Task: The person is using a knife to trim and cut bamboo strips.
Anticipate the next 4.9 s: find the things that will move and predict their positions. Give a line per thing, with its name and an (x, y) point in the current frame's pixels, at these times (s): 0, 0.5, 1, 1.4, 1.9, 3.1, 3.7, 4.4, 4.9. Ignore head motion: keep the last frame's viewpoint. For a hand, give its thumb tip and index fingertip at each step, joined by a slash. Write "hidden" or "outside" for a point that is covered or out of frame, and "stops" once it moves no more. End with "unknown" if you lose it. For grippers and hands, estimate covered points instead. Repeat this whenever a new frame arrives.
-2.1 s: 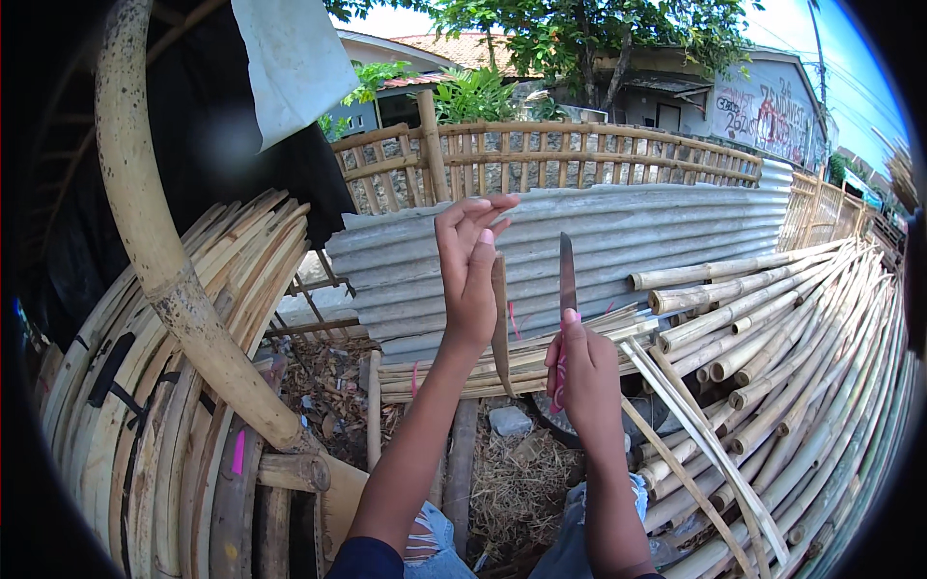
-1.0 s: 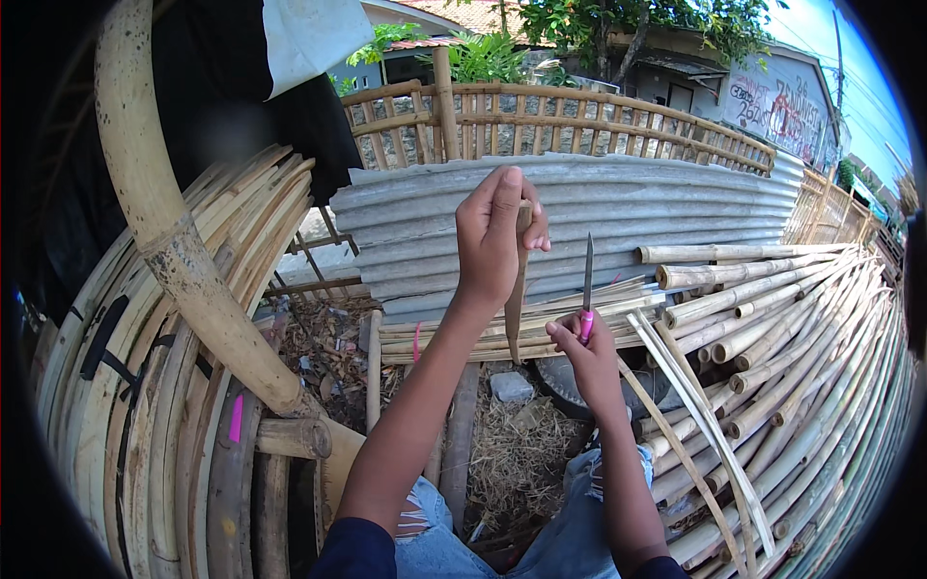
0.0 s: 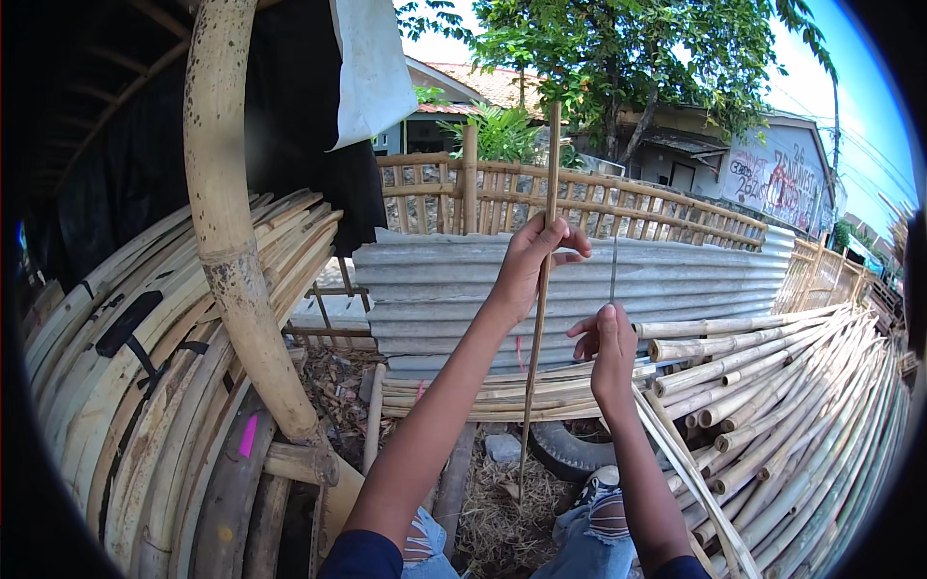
long flat bamboo strip: (542, 301) (540, 329) (538, 336) (535, 342) (516, 341) (517, 340) (545, 345) (527, 347) (524, 339)
knife with pink handle: (611, 297) (596, 271) (579, 267) (652, 94) (557, 256) (625, 191) (593, 185) (586, 254) (562, 223)
left hand: (559, 218)/(566, 233) (537, 270)/(551, 295) (534, 270)/(550, 305) (562, 278)/(549, 300) (537, 269)/(526, 284) (542, 261)/(528, 276) (572, 268)/(557, 281) (549, 264)/(535, 279) (548, 266)/(534, 280)
right hand: (607, 304)/(593, 332) (590, 283)/(621, 282) (571, 280)/(607, 272) (647, 94)/(665, 130) (553, 266)/(583, 258) (633, 194)/(646, 205) (603, 187)/(611, 192) (597, 259)/(604, 254) (581, 216)/(590, 214)

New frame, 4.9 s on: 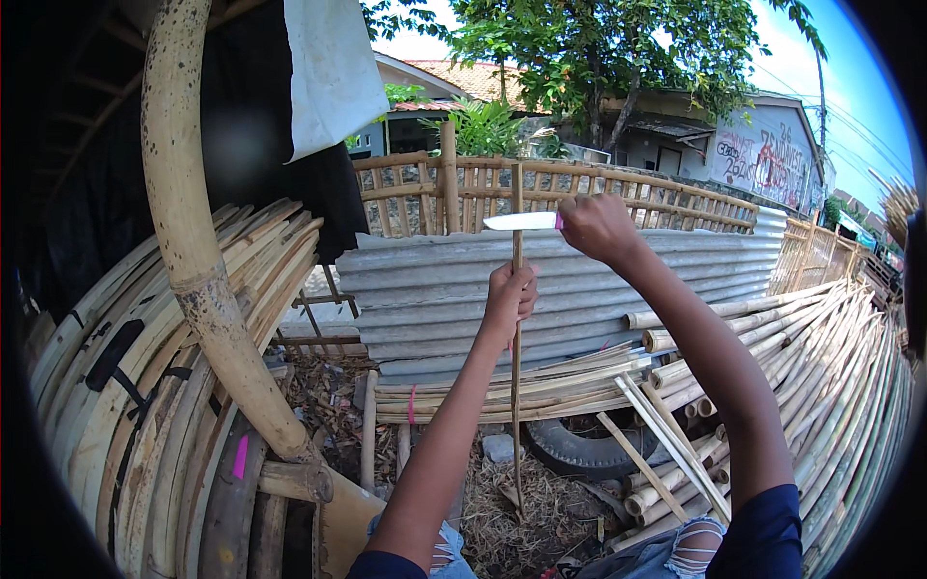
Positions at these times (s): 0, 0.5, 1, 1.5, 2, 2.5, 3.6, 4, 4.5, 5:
long flat bamboo strip: (516, 345) (548, 349) (568, 349) (593, 350) (577, 348) (589, 349) (571, 344) (562, 336) (552, 335) (530, 333)
knife with pink handle: (549, 220) (597, 217) (628, 132) (645, 224) (637, 206) (653, 218) (642, 201) (609, 221) (614, 145) (562, 233)
left hand: (537, 266)/(523, 282) (577, 265)/(566, 279) (606, 278)/(590, 290) (629, 281)/(615, 291) (615, 277)/(602, 289) (626, 278)/(618, 292) (607, 279)/(592, 289) (597, 274)/(579, 284) (577, 270)/(562, 280) (548, 268)/(538, 279)
right hand: (569, 211)/(578, 209) (606, 222)/(615, 221) (636, 141)/(646, 151) (652, 225)/(656, 221) (640, 210)/(648, 206) (654, 225)/(661, 222) (638, 207)/(650, 210) (619, 219)/(626, 213) (615, 154)/(623, 161) (577, 224)/(586, 222)

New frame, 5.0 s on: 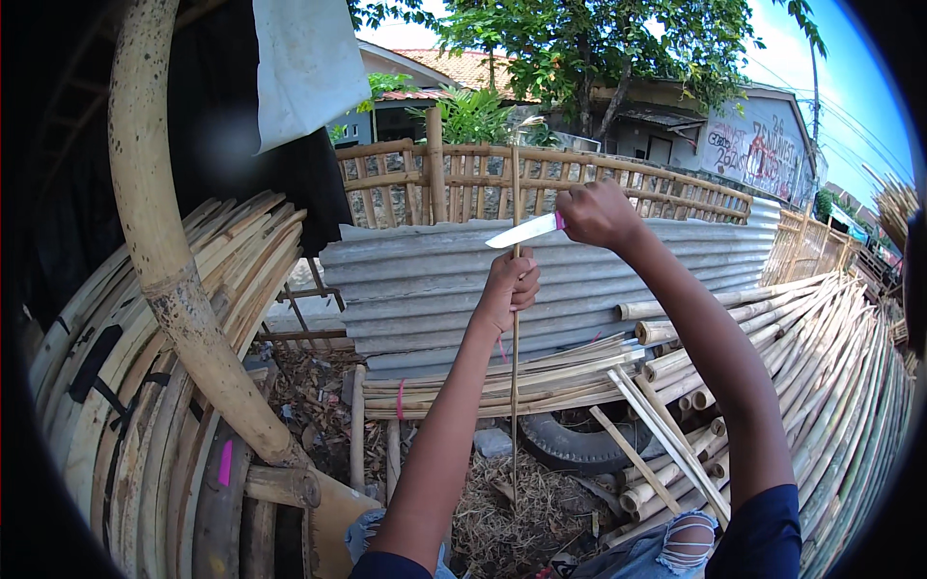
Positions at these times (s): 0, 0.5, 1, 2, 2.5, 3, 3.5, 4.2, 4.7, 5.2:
long flat bamboo strip: (516, 330) (540, 328) (524, 329) (588, 347) (580, 343) (623, 263) (585, 260) (555, 339) (528, 339) (537, 336)
knife with pink handle: (549, 223) (609, 140) (557, 227) (641, 125) (648, 175) (666, 253) (638, 191) (611, 190) (587, 230) (609, 137)
left hand: (534, 261)/(524, 272) (567, 254)/(552, 264) (542, 255)/(530, 265) (623, 274)/(615, 282) (615, 271)/(607, 280) (633, 274)/(625, 272) (599, 269)/(591, 277) (591, 267)/(577, 278) (555, 260)/(545, 271) (563, 268)/(550, 276)
right hand: (565, 213)/(575, 211) (610, 145)/(616, 158) (572, 225)/(581, 224) (640, 130)/(647, 144) (649, 181)/(655, 181) (663, 255)/(660, 247) (634, 196)/(642, 200) (614, 203)/(615, 196) (598, 231)/(604, 225) (616, 146)/(624, 159)

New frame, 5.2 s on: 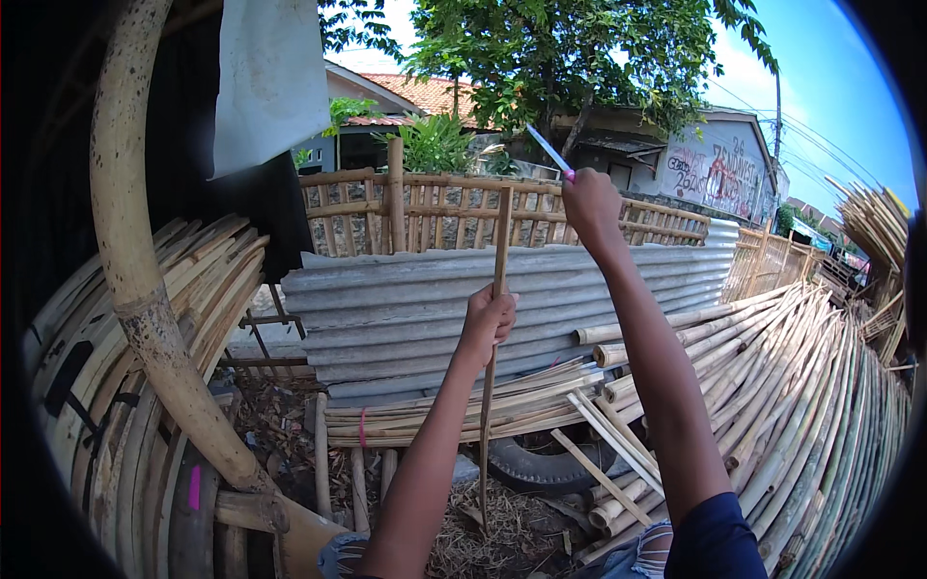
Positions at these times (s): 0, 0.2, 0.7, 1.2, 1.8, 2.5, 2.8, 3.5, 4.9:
long flat bamboo strip: (491, 362) (520, 366) (516, 368) (525, 374) (498, 360) (484, 369) (436, 394) (407, 402) (438, 443)
knife with pink handle: (563, 166) (586, 144) (566, 171) (579, 263) (573, 302) (558, 339) (576, 322) (570, 415) (418, 474)
left hand: (516, 295)/(503, 304) (554, 293)/(540, 301) (552, 297)/(535, 306) (560, 296)/(551, 305) (516, 297)/(510, 308) (496, 306)/(489, 327) (403, 269)/(399, 312) (416, 383)/(415, 393) (381, 455)/(392, 434)
right hand: (569, 175)/(578, 188) (589, 151)/(595, 165) (569, 182)/(580, 191) (583, 265)/(587, 261) (564, 310)/(571, 322) (548, 347)/(557, 357) (564, 329)/(573, 344) (559, 422)/(562, 435) (418, 489)/(434, 509)

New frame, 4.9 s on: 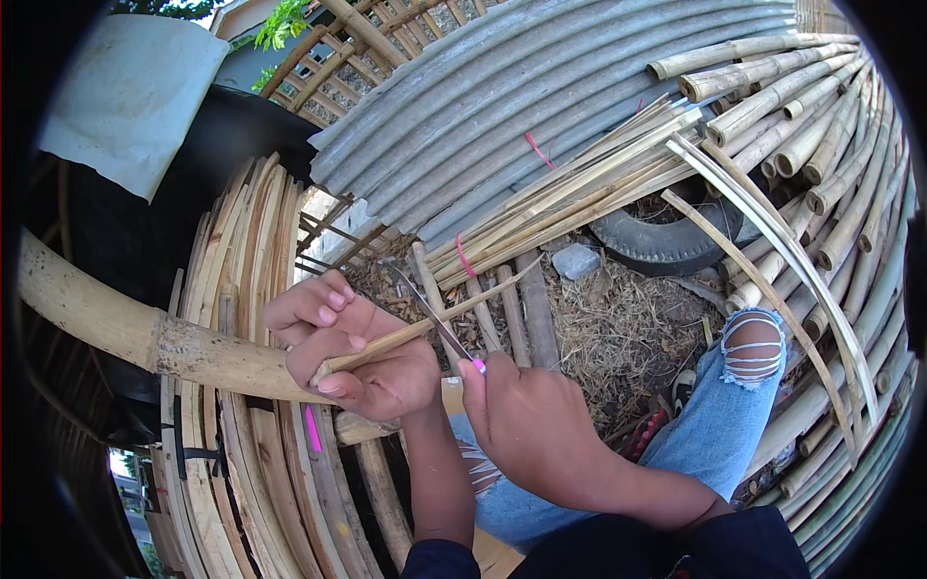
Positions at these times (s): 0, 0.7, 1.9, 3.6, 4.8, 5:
long flat bamboo strip: (427, 326) (426, 274) (403, 274) (471, 274) (470, 291) (467, 287)
knife with pink handle: (461, 349) (516, 285) (505, 318) (492, 300) (457, 317) (466, 307)
left hand: (316, 402)/(356, 340) (356, 274)/(392, 242) (309, 297)/(350, 249) (322, 330)/(372, 276) (358, 361)/(397, 303) (366, 339)/(399, 279)
right hand: (462, 375)/(498, 390) (517, 297)/(533, 321) (518, 333)/(545, 360) (481, 314)/(502, 341) (469, 345)/(490, 366) (475, 339)/(495, 366)

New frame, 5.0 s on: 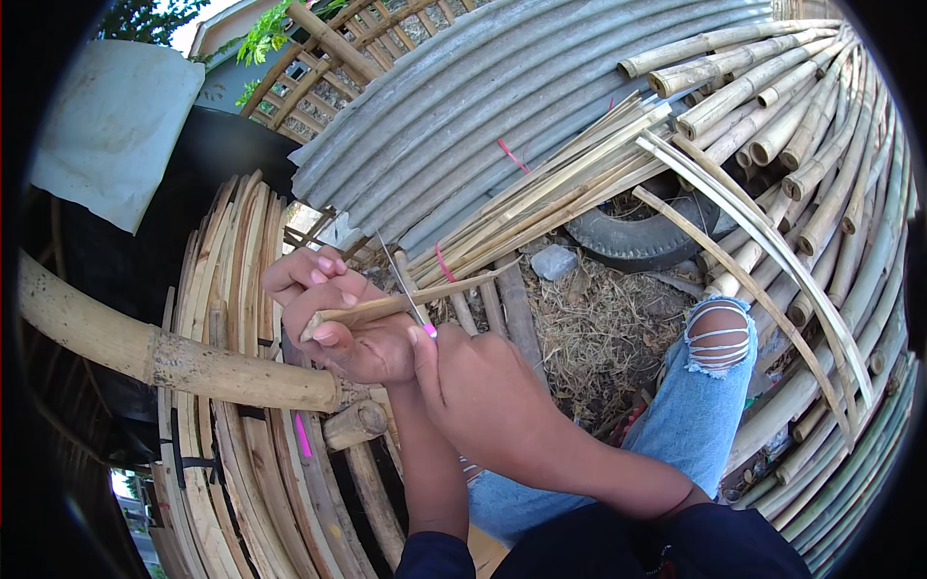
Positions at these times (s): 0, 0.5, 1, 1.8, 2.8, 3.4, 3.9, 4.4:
long flat bamboo strip: (403, 303) (405, 305) (402, 306) (399, 312) (416, 305) (428, 308) (428, 307) (416, 308)
knife with pink handle: (420, 318) (452, 314) (427, 328) (422, 327) (459, 324) (446, 328) (476, 325) (446, 333)
left hand: (316, 349)/(349, 298) (315, 360)/(352, 319) (311, 379)/(354, 323) (325, 378)/(359, 321) (347, 378)/(380, 314) (347, 388)/(387, 330) (357, 374)/(396, 318) (330, 392)/(369, 334)
right hand: (427, 348)/(451, 372) (445, 329)/(461, 353) (431, 352)/(447, 373) (431, 354)/(447, 367) (457, 341)/(473, 361) (454, 363)/(464, 359) (470, 350)/(485, 362) (439, 357)/(458, 376)

